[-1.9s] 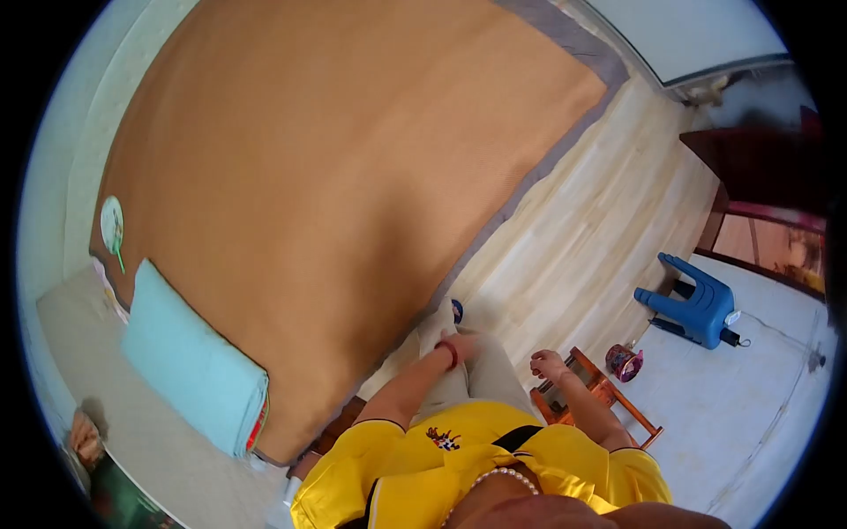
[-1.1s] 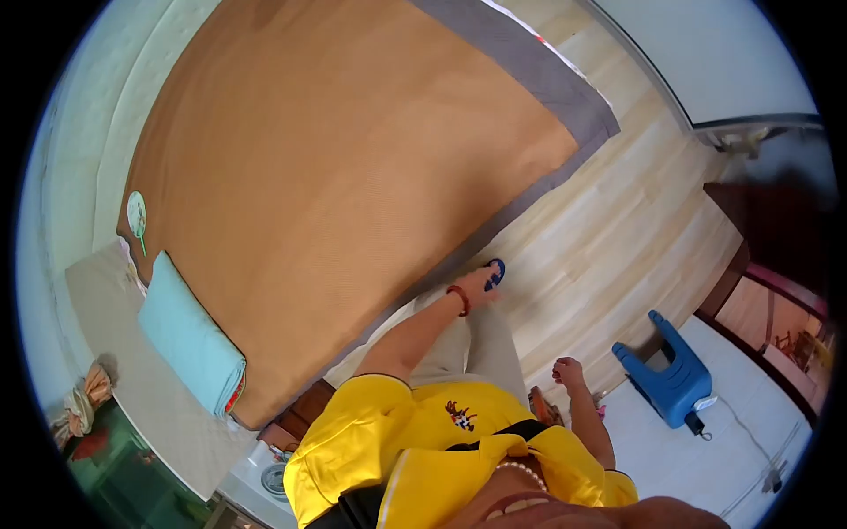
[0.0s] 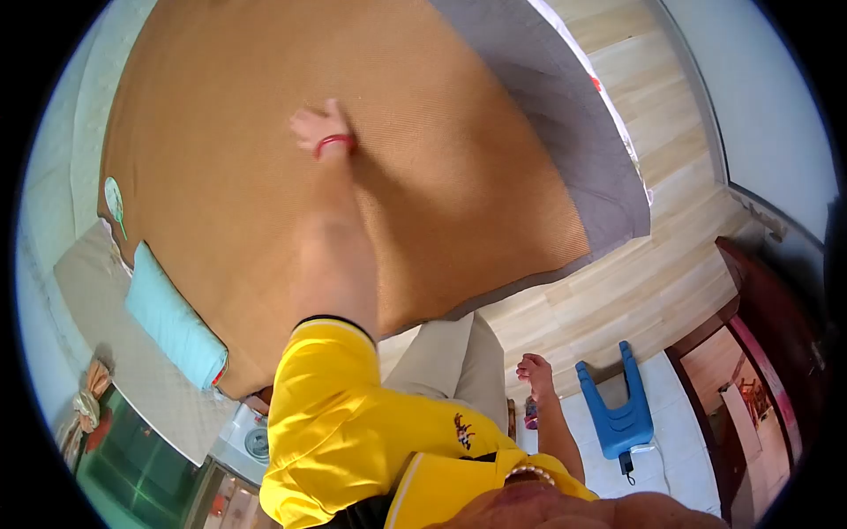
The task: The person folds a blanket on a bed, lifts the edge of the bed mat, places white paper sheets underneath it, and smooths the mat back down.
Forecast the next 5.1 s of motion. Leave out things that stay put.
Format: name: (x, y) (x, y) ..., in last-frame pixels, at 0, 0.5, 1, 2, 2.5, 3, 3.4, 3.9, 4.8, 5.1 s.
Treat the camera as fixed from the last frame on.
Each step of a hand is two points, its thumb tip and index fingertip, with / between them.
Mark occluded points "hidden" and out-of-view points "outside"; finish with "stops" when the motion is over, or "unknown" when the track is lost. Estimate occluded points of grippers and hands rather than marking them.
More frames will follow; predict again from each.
left hand: (354, 99)/(322, 98) (602, 320)/(626, 292) (591, 287)/(579, 250) (337, 210)/(312, 198) (315, 204)/(290, 203) (316, 207)/(293, 201) (314, 207)/(292, 201) (418, 280)/(388, 263) (526, 368)/(516, 354) (519, 348)/(503, 342)
right hand: (526, 360)/(524, 356) (548, 350)/(546, 344) (560, 383)/(558, 379) (562, 322)/(563, 316) (350, 169)/(346, 144) (300, 112)/(294, 83) (503, 107)/(514, 77) (585, 236)/(601, 206) (613, 376)/(611, 379) (649, 356)/(645, 353)

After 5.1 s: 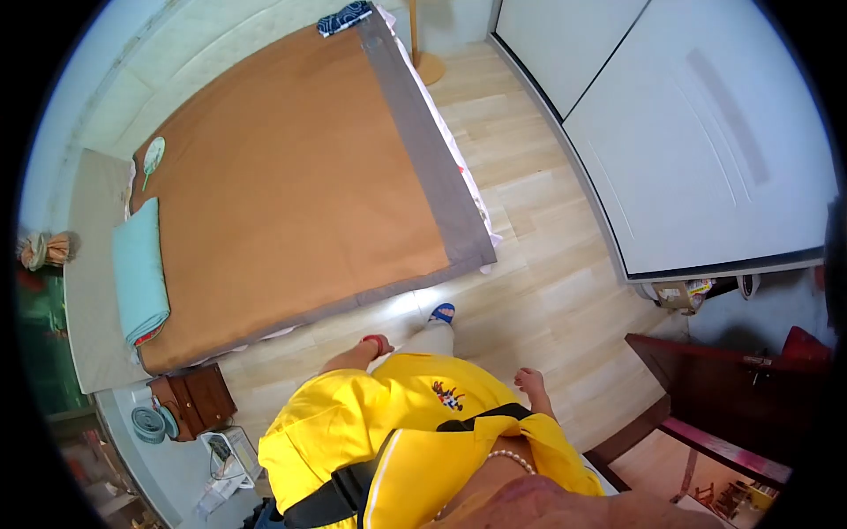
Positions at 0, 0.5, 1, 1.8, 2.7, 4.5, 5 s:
brown bed mat with gray border: (298, 185) (298, 185) (298, 185) (298, 185) (298, 185) (349, 174) (349, 179)
left hand: (395, 348)/(385, 347) (472, 262)/(466, 264) (509, 255)/(501, 256) (445, 81)/(442, 84) (395, 42)/(382, 43) (335, 40)/(333, 39) (335, 41)/(332, 40)
right hand: (518, 375)/(515, 374) (568, 366)/(568, 367) (619, 228)/(617, 232) (527, 96)/(528, 101) (400, 27)/(401, 32) (342, 25)/(341, 29) (361, 43)/(351, 41)

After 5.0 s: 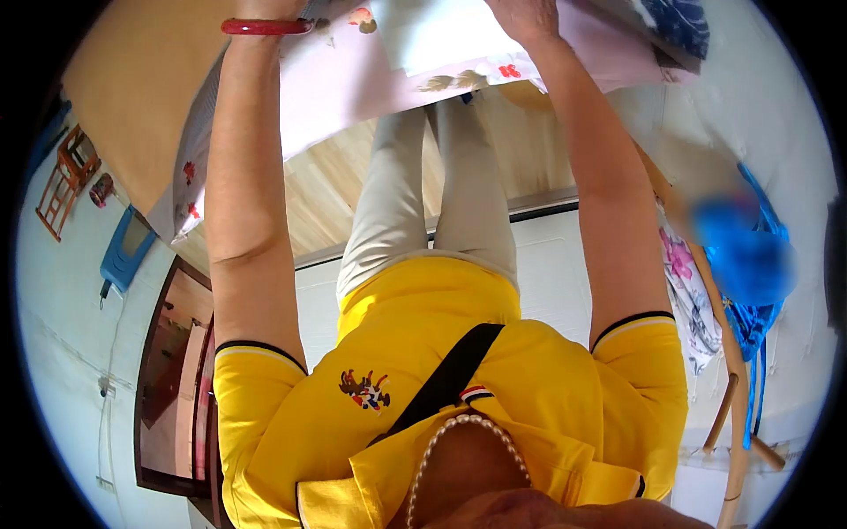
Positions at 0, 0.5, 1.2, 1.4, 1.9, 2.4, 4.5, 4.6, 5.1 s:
brown bed mat with gray border: (159, 86) (154, 78) (161, 75) (175, 53) (248, 10) (285, 7) hidden (175, 43) (173, 46)
stack of white paper sheets: (443, 33) (443, 33) (443, 33) (443, 33) (443, 33) hidden hidden (449, 28) (474, 20)
left hand: outside outside outside outside (360, 25)/(379, 7) (457, 79)/(467, 40) unknown
right hand: outside (422, 28)/outside outside outside outside outside unknown

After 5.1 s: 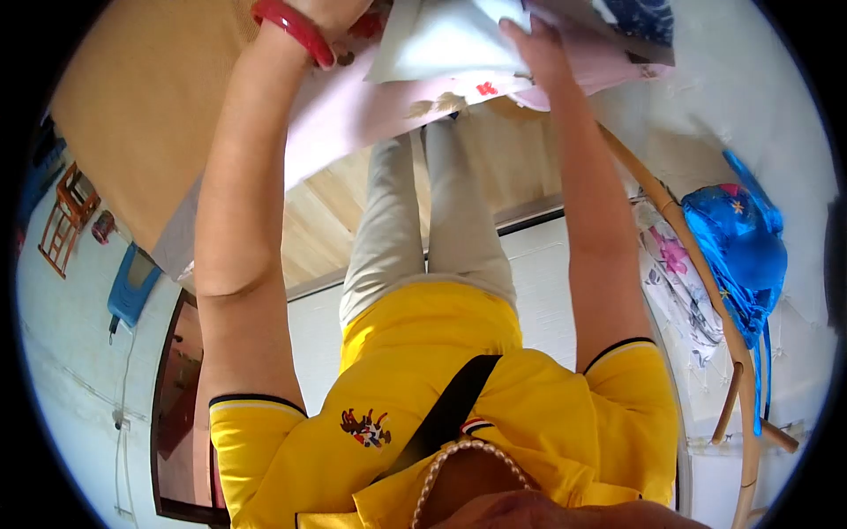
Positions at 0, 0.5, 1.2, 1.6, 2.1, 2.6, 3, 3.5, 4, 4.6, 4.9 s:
brown bed mat with gray border: (159, 93) outside outside outside outside outside outside (212, 0) (156, 24) (199, 143) (199, 143)
folded blue and white patterned cloth: (641, 20) (641, 20) outside outside (348, 95) (192, 153) (191, 163) stops
stack of white paper sheets: (447, 42) hidden hidden hidden hidden hidden hidden (464, 63) (464, 63) (447, 8) (411, 69)
left hand: outside (401, 46)/(424, 21) outside (340, 21)/(408, 10) (299, 163)/(305, 145) (182, 198)/(189, 187) (385, 137)/(354, 89) unknown
right hand: (504, 34)/(518, 23) (659, 53)/(668, 56) outside (455, 73)/(443, 29) (344, 218)/(309, 192) (626, 42)/(631, 41) (658, 40)/(676, 57) unknown

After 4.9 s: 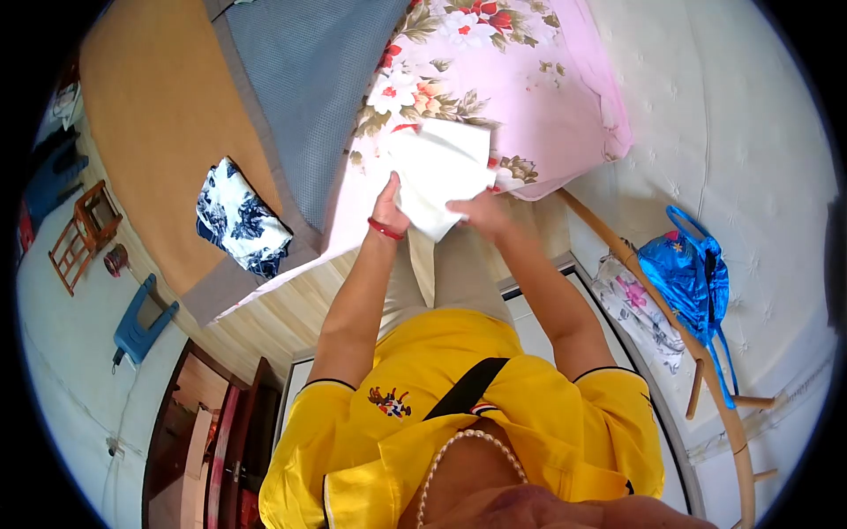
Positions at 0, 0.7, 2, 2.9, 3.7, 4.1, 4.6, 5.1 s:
stack of white paper sheets: (438, 172) (361, 224) (356, 222) (366, 222) (359, 226) (369, 225) (381, 241) (377, 250)
white paper sheet: hidden hidden hidden (499, 139) (516, 154) stops
left hand: (391, 173)/(410, 164) (333, 233)/(333, 222) (320, 248)/(330, 233) (339, 250)/(337, 238) (326, 263)/(344, 248) (350, 264)/(347, 255) (366, 283)/(363, 272) (370, 281)/(360, 264)
right hand: (450, 203)/(447, 187) (413, 94)/(415, 67) (354, 259)/(352, 233) (538, 160)/(531, 153) (387, 268)/(378, 253) (540, 168)/(528, 166) (388, 255)/(384, 253) (371, 256)/(368, 245)

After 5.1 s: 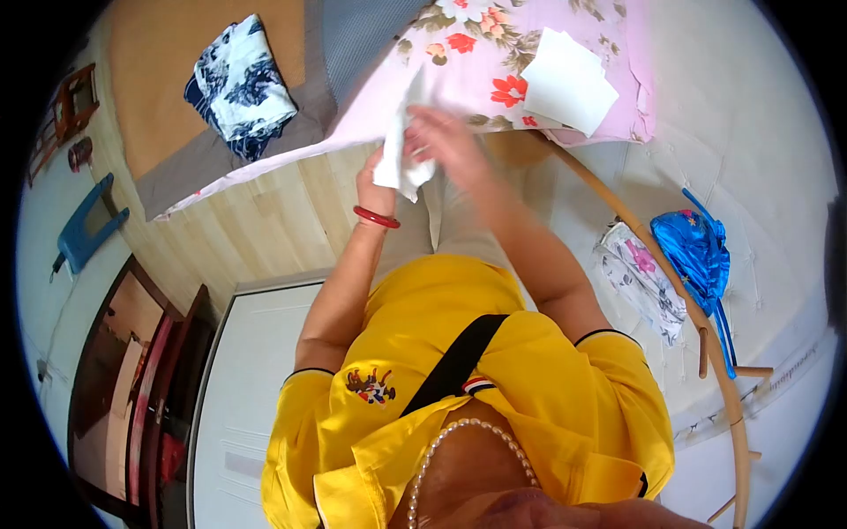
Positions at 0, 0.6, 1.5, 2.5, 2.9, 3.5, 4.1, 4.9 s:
brown bed mat with gray border: (291, 46) (291, 46) (291, 46) outside outside stops
stack of white paper sheets: (404, 139) (404, 140) (489, 37) (489, 2) (490, 2) (496, 7) (508, 1) (508, 1)
left hand: (398, 160)/(389, 141) (376, 159)/(381, 136) (474, 67)/(476, 70) outside (449, 11)/(444, 11) (492, 69)/(484, 44) (459, 139)/(452, 109) (480, 108)/(475, 107)
right hand: (420, 124)/(412, 116) (473, 88)/(435, 100) (513, 5)/(508, 1) outside outside outside (462, 91)/(461, 75) (590, 89)/(586, 88)

